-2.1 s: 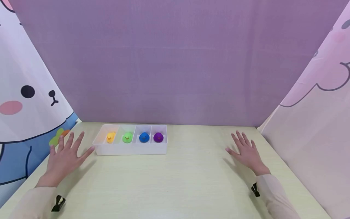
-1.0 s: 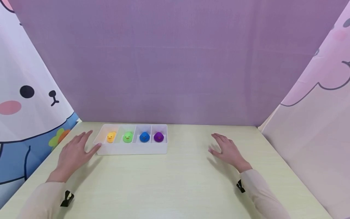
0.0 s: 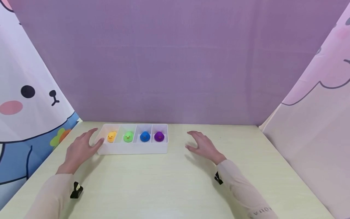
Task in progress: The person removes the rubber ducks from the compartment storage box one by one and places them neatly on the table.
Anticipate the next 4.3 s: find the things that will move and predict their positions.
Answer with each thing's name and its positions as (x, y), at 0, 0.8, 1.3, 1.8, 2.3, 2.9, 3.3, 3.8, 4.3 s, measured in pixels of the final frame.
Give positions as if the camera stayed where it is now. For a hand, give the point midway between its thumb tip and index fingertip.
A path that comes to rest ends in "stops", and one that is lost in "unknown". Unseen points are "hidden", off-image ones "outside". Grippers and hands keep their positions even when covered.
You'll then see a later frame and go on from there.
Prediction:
white compartment storage box: (132, 139) (132, 139) (132, 139) (132, 139) (134, 140) (140, 140) (145, 141) (153, 141) (161, 141)
purple rubber duck: (159, 137) (159, 137) (159, 137) (159, 137) (160, 137) (165, 137) (170, 138) (177, 138) (183, 138)
blue rubber duck: (145, 137) (145, 137) (145, 137) (145, 137) (146, 137) (151, 137) (156, 138) (163, 138) (170, 138)
green rubber duck: (129, 137) (129, 137) (129, 137) (129, 137) (129, 137) (135, 138) (140, 138) (147, 139) (154, 139)
left hand: (98, 135) (100, 135) (101, 135) (101, 135) (103, 136) (108, 137) unknown
right hand: (186, 139) (170, 138) (164, 138) (164, 137) (165, 137) (171, 138) (176, 138) (184, 138) (191, 139)

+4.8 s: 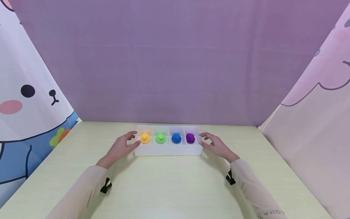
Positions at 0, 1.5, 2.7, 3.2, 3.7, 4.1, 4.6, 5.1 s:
white compartment storage box: (168, 141) (176, 141) stops
purple rubber duck: (190, 139) (198, 139) stops
blue rubber duck: (176, 138) (184, 139) stops
green rubber duck: (160, 139) (168, 139) stops
left hand: (137, 137) (146, 137) (145, 138) unknown
right hand: (199, 139) (207, 140) (198, 133) (198, 137) (197, 139) (197, 139) (197, 139) (199, 137)

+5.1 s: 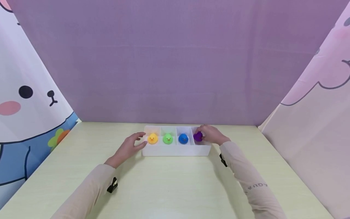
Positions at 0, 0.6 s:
purple rubber duck: (198, 137) (199, 130)

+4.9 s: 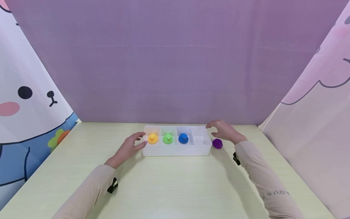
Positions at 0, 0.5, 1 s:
right hand: (208, 131) (198, 133) (190, 133)

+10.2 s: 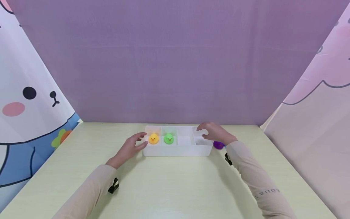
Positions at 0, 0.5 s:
right hand: (199, 134) (186, 134)

